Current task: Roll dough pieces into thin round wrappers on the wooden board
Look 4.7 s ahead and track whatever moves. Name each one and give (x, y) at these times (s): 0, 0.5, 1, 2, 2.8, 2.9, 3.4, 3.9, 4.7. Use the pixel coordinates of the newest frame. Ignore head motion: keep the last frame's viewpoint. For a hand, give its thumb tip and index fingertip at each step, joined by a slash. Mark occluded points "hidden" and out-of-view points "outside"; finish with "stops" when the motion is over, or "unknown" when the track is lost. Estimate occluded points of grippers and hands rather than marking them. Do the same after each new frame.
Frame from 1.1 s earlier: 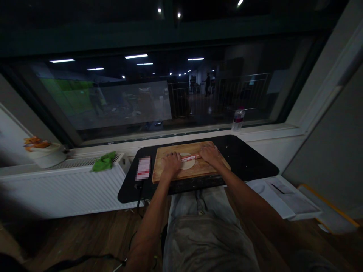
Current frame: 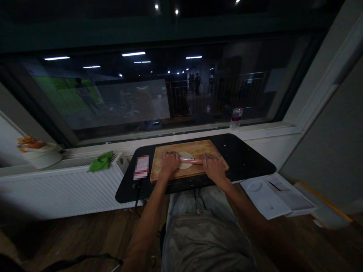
left hand: (176, 155)/(175, 157) (178, 154)/(177, 156) (179, 153)/(177, 156) (179, 154)/(178, 156) (181, 154)/(180, 154) (181, 154)/(180, 155) (181, 153)/(181, 155) (182, 152)/(180, 155) (182, 154)/(182, 149)
right hand: (204, 157)/(203, 157) (204, 157)/(203, 157) (203, 148)/(202, 152) (194, 150)/(196, 154) (194, 149)/(195, 151) (194, 149)/(195, 152) (195, 152)/(197, 155) stops

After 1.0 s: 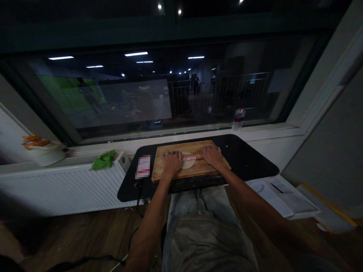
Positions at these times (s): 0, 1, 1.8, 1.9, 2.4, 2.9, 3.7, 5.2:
wooden rolling pin with red and white label: (191, 157) (190, 158) (191, 157) (190, 158) (191, 159) (191, 158) (191, 158) (192, 146)
left hand: (180, 153)/(179, 156) (181, 154)/(180, 156) (183, 154)/(182, 154) (182, 154)/(181, 155) (183, 153)/(182, 155) (183, 152)/(182, 155) (183, 154)/(184, 149) (193, 164)/(187, 154)
right hand: (204, 149)/(204, 152) (196, 150)/(197, 154) (196, 149)/(196, 151) (196, 149)/(197, 152) (196, 152)/(198, 155) (197, 151)/(199, 154) (197, 151)/(199, 154) (196, 149)/(195, 143)

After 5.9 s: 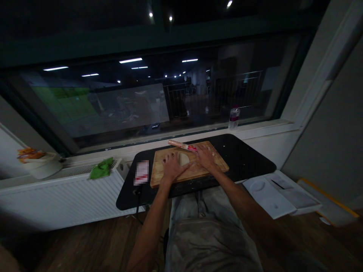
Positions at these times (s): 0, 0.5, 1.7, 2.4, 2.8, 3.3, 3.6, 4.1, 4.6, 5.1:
wooden rolling pin with red and white label: (189, 148) (189, 148) (190, 148) (189, 148) (189, 149) (185, 154) (184, 155) (185, 157) (185, 161) (185, 162)
left hand: (190, 163)/(178, 152) (189, 165)/(185, 154) (188, 163)/(182, 156) (191, 165)/(184, 155) (189, 166)/(185, 154) (170, 153)/(169, 150) (171, 155)/(172, 154) (172, 156)/(172, 160) (173, 159)/(172, 163) (173, 161)/(173, 165)
right hand: (194, 151)/(192, 145) (195, 151)/(193, 145) (194, 150)/(192, 144) (194, 151)/(192, 145) (193, 151)/(191, 146) (189, 155)/(188, 152) (190, 153)/(189, 154) (193, 153)/(194, 157) stops

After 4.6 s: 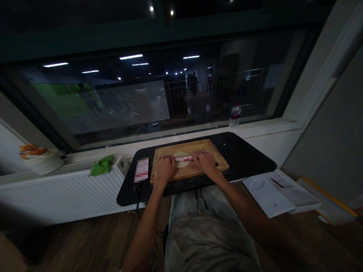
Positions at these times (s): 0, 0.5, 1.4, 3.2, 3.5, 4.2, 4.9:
left hand: (173, 157)/(172, 161) (173, 159)/(173, 163) (175, 159)/(174, 157) (173, 154)/(175, 154) stops
right hand: (193, 154)/(193, 156) (193, 156)/(192, 157) (191, 157)/(189, 156) (193, 167)/(193, 160) (194, 157)/(197, 157) (195, 147)/(194, 146) (196, 160)/(198, 160)

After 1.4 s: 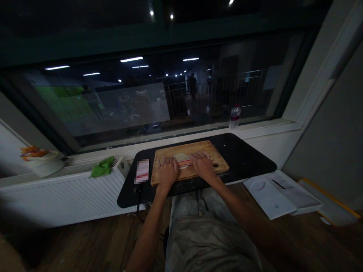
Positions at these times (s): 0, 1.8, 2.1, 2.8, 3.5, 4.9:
right hand: (192, 157)/(189, 157) (193, 167)/(193, 161) (195, 158)/(197, 158) (195, 148)/(194, 147) (196, 161)/(198, 161) (197, 154)/(198, 152)

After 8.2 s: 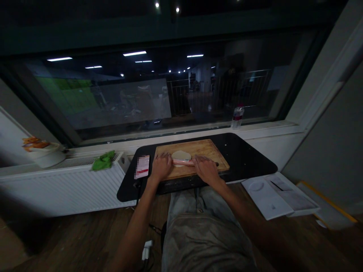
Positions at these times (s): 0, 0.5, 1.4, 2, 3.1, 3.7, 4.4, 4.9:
wooden rolling pin with red and white label: (184, 162) (184, 162) (184, 154) (183, 157) (184, 162) (183, 157) (182, 152) (182, 153)
left hand: (170, 158)/(171, 157) (171, 160)/(172, 156) (171, 151)/(171, 150) (171, 154)/(172, 152) (172, 159)/(172, 157) (172, 155)/(174, 151) (171, 147)/(171, 145) (170, 150)/(171, 148)
right hand: (194, 159)/(195, 161) (194, 159)/(194, 161) (191, 147)/(192, 146) (192, 152)/(193, 154) (193, 160)/(194, 156) (192, 150)/(194, 153) (191, 144)/(190, 142) (189, 151)/(190, 148)

